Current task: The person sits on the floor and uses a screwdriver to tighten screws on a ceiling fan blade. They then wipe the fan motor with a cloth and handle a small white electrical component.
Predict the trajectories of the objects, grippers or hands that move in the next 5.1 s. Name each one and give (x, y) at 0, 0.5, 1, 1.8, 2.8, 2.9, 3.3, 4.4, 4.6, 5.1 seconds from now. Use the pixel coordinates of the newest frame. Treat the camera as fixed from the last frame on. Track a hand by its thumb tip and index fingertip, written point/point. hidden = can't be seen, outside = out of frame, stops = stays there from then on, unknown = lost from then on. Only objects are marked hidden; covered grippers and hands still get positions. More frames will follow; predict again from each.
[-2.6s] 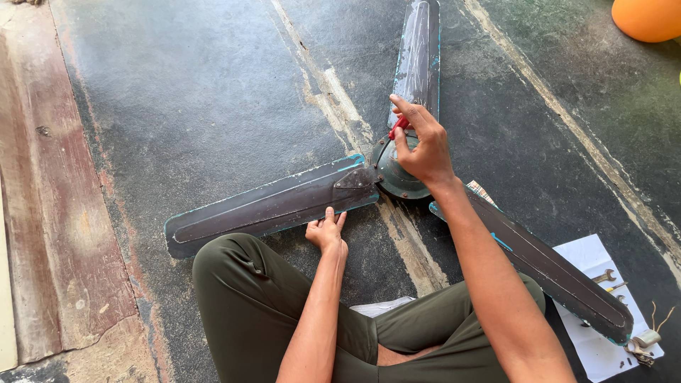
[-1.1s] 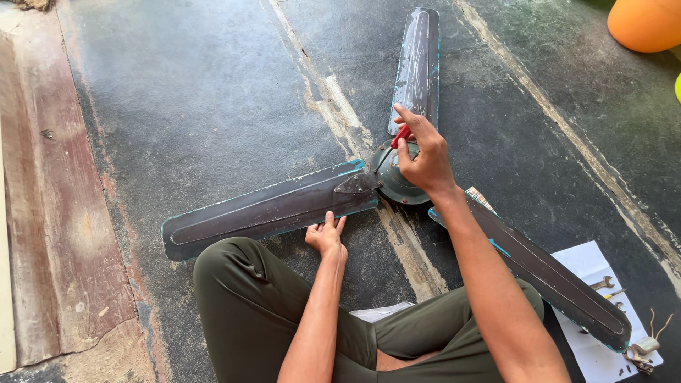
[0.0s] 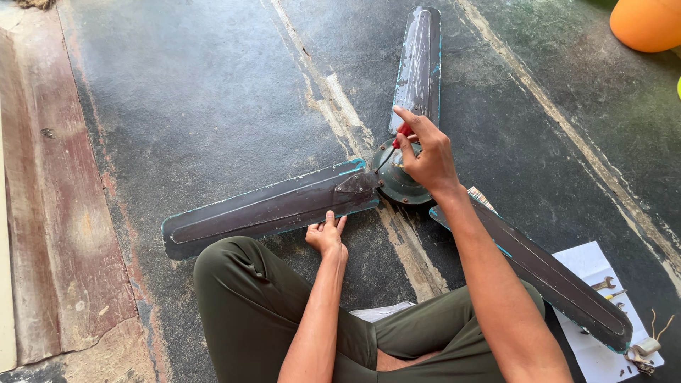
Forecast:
right hand: (398, 135)/(395, 107) (400, 136)/(396, 104) (395, 138)/(397, 108) (386, 136)/(396, 119) (384, 137)/(384, 109) (386, 139)/(384, 113) (387, 136)/(388, 114) (399, 137)/(400, 123) (395, 142)/(396, 125) (381, 138)/(387, 124)

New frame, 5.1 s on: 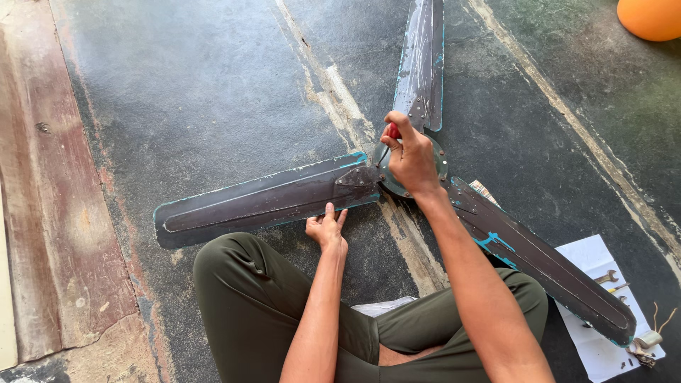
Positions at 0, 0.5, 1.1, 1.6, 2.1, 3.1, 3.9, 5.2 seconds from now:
red-handled screwdriver: (388, 144) (387, 143) (414, 143) (423, 155) (418, 156) (407, 159) (401, 159) (401, 158)
right hand: (382, 134)/(388, 119) (384, 132)/(388, 118) (418, 133)/(422, 115) (431, 145)/(438, 122) (425, 146)/(433, 122) (411, 151)/(413, 128) (402, 149)/(404, 127) (402, 148)/(402, 123)

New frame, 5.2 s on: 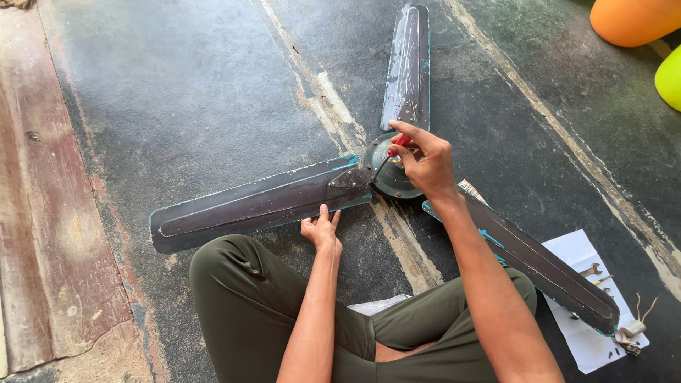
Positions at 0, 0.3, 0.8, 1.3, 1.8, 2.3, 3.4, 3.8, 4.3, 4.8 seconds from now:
right hand: (391, 146)/(390, 122) (392, 142)/(395, 125) (392, 139)/(399, 125) (393, 146)/(395, 139) (384, 149)/(398, 123) (395, 145)/(393, 121) (387, 145)/(386, 125) (386, 143)/(393, 129) (386, 144)/(395, 141) (398, 149)/(388, 143)

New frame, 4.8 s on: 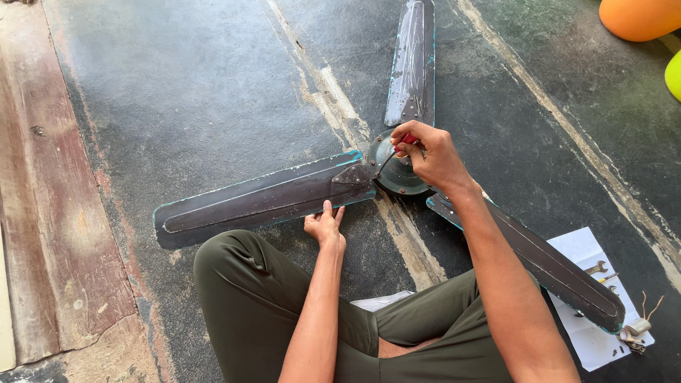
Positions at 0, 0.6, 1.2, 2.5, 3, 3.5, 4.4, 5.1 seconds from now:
right hand: (403, 144)/(393, 139) (397, 142)/(398, 119) (391, 142)/(397, 122) (390, 136)/(404, 135) (399, 146)/(392, 131) (388, 148)/(407, 141) (392, 146)/(397, 133) (402, 148)/(395, 127)

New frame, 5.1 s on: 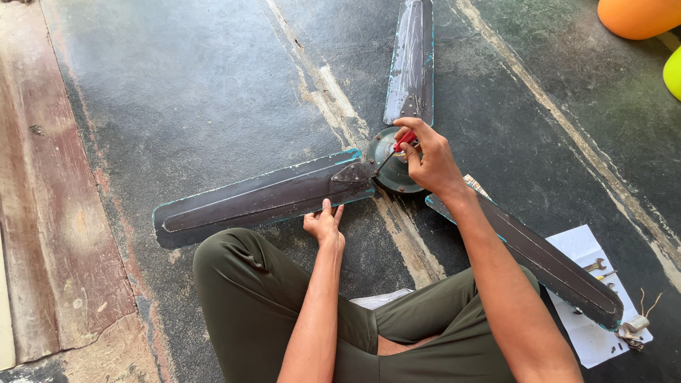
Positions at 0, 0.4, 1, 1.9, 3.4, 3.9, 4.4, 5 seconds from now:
right hand: (401, 144)/(394, 124) (387, 144)/(403, 133) (399, 140)/(396, 128) (390, 142)/(389, 125) (389, 147)/(387, 117) (391, 143)/(395, 120) (401, 145)/(392, 119) (393, 137)/(397, 137)

